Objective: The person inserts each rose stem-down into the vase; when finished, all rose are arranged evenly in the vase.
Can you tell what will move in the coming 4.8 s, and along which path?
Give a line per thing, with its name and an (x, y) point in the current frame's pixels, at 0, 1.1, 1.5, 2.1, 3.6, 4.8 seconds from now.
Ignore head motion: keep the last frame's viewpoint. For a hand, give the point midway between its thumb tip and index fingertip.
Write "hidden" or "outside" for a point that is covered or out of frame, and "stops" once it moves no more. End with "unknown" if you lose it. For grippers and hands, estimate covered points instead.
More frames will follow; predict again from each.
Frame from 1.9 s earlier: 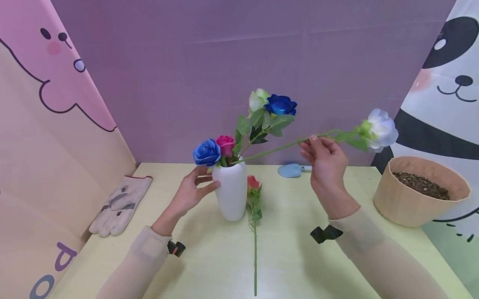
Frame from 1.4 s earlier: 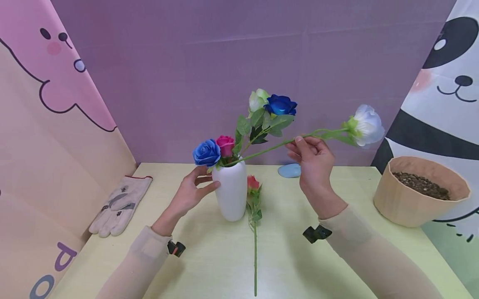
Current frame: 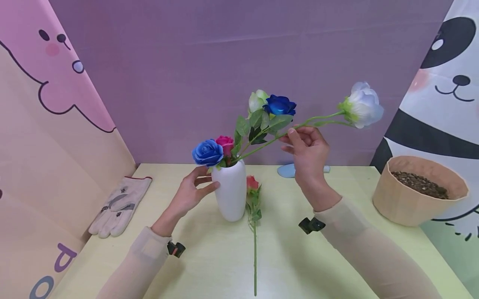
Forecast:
pale blue-white rose: (323, 118) (307, 116) (297, 119) (286, 116) (270, 113) (259, 116)
right hand: (299, 130) (284, 133) (276, 135) (268, 136) (256, 139) (252, 149)

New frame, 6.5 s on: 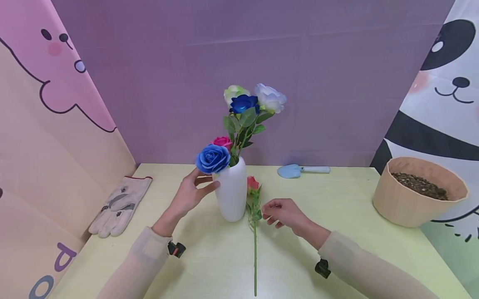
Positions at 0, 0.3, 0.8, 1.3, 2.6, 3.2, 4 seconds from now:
coral pink rose: (254, 210) (254, 210) (254, 210) (255, 210) (260, 203) (267, 191) (284, 168)
right hand: (271, 208) (271, 215) (268, 222) (264, 226) (268, 217) (273, 204) (285, 183)

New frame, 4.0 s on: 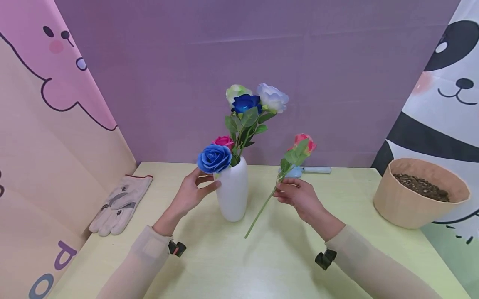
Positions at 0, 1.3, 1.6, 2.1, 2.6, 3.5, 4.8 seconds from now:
coral pink rose: (286, 169) (319, 135) (322, 130) (320, 125) (305, 119) (278, 120) hidden
right hand: (286, 183) (306, 147) (307, 141) (302, 138) (286, 138) (265, 143) unknown

